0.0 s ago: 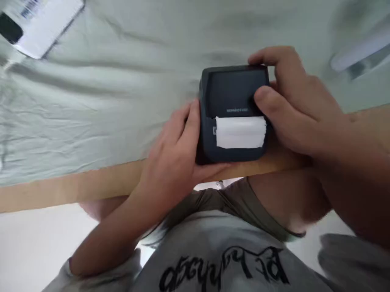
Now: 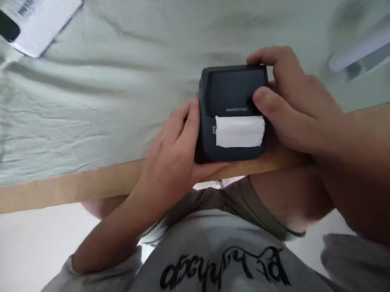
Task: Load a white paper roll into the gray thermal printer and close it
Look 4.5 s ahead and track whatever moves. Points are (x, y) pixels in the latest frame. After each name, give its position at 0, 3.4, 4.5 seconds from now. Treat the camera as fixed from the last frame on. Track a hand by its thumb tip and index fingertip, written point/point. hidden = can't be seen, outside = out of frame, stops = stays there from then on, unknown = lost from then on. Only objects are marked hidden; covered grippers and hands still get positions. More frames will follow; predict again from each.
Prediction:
white paper roll with narrow core: (361, 52) (360, 39) (253, 89)
left hand: (231, 161)/(206, 100) (228, 159)/(231, 116) (237, 159)/(201, 70)
right hand: (255, 93)/(233, 67) (323, 52)/(328, 38) (244, 81)/(235, 104)

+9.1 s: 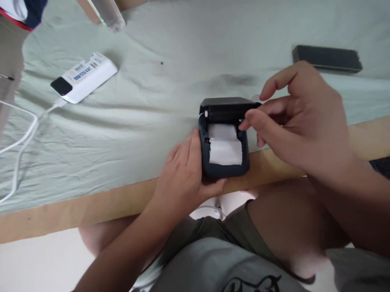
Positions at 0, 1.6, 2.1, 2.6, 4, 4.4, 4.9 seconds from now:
white paper roll with wide black core: (257, 101) (257, 101) (263, 105) (223, 110) (229, 153) stops
white paper roll with narrow core: (224, 143) (287, 89) (290, 89) stops
left hand: (220, 174)/(206, 125) (222, 174)/(207, 125) (222, 173)/(207, 125) (225, 176)/(205, 126) (219, 173)/(224, 148) (217, 173)/(217, 137) (221, 174)/(206, 131)
right hand: (239, 114)/(251, 106) (265, 103)/(268, 71) (247, 116)/(245, 102) (227, 113)/(225, 122) (223, 130)/(214, 115) (222, 134)/(213, 116) (235, 120)/(229, 105)

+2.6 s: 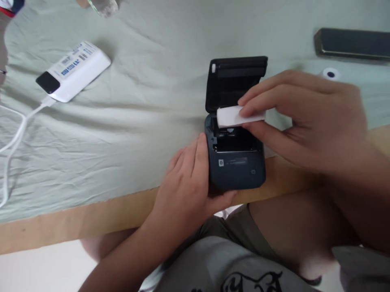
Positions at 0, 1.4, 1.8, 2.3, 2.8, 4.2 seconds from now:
white paper roll with wide black core: (240, 116) (241, 163) (241, 163) (241, 163) (241, 163) (386, 55)
left hand: (234, 185)/(213, 131) (227, 182)/(234, 156) (225, 181)/(226, 143) (229, 183)/(213, 135) (224, 186)/(213, 142) (224, 186)/(208, 136)
right hand: (241, 118)/(238, 128) (235, 136)/(222, 116) (233, 141)/(220, 117) (249, 124)/(240, 104) (236, 156)/(226, 113) (345, 42)/(307, 63)

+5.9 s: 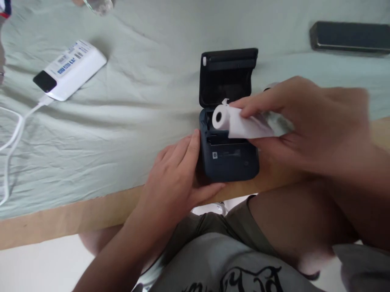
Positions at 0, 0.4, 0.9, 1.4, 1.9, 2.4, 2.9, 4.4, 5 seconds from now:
white paper roll with narrow core: (247, 122) (232, 121) (231, 142) (233, 157) (233, 157) (233, 157) (233, 157) (343, 59) (321, 86)
left hand: (219, 176)/(204, 131) (224, 181)/(205, 131) (217, 179)/(222, 145) (211, 177)/(220, 153) (215, 178)/(213, 128) (225, 181)/(204, 128) (220, 174)/(209, 136) (226, 175)/(206, 131) (225, 178)/(205, 131)
right hand: (239, 124)/(226, 120) (236, 119)/(230, 124) (246, 121)/(242, 124) unknown

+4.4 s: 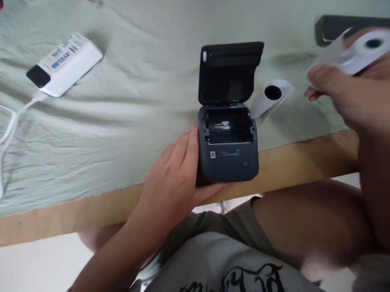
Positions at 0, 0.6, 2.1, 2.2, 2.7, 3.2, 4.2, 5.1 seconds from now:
white paper roll with wide black core: (269, 99) (269, 99) (227, 115) (226, 123) (229, 141) (231, 154) (231, 154) (227, 137)
white paper roll with narrow core: (350, 54) (326, 83) stops
left hand: (224, 176)/(204, 129) (224, 178)/(203, 130) (229, 183)/(203, 132) (230, 183)/(203, 128) (218, 175)/(226, 151) (218, 175)/(220, 140) (218, 176)/(208, 129) (218, 174)/(208, 126)
right hand: (291, 81)/(310, 84) (298, 91)/(318, 46) (232, 117)/(233, 124) (235, 122)/(237, 127) (250, 110)/(255, 69) (227, 126)/(219, 106) (235, 149)/(224, 93) (217, 129)/(214, 122)

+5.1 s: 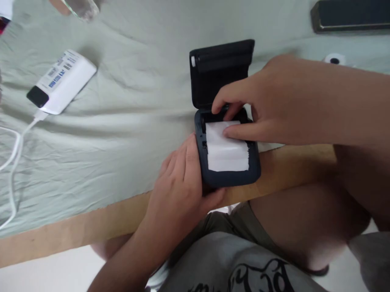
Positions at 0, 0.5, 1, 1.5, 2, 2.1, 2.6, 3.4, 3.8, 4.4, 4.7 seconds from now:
white paper roll with wide black core: (225, 140) (301, 53) (263, 99) (261, 95) stops
white paper roll with narrow core: (334, 61) (334, 61) (334, 61) (316, 73) (257, 106) (236, 118) (223, 143) (231, 160) stops
left hand: (220, 178)/(205, 131) (223, 179)/(204, 134) (222, 178)/(205, 131) (223, 177)/(202, 132) (222, 178)/(205, 131) (222, 178)/(204, 130) (217, 180)/(223, 144) (216, 179)/(218, 144) (223, 177)/(203, 127) (230, 169)/(202, 121) (225, 170)/(200, 123)
right hand: (215, 133)/(212, 124) (284, 46)/(267, 68) (252, 117)/(256, 79) (286, 85)/(299, 59) unknown

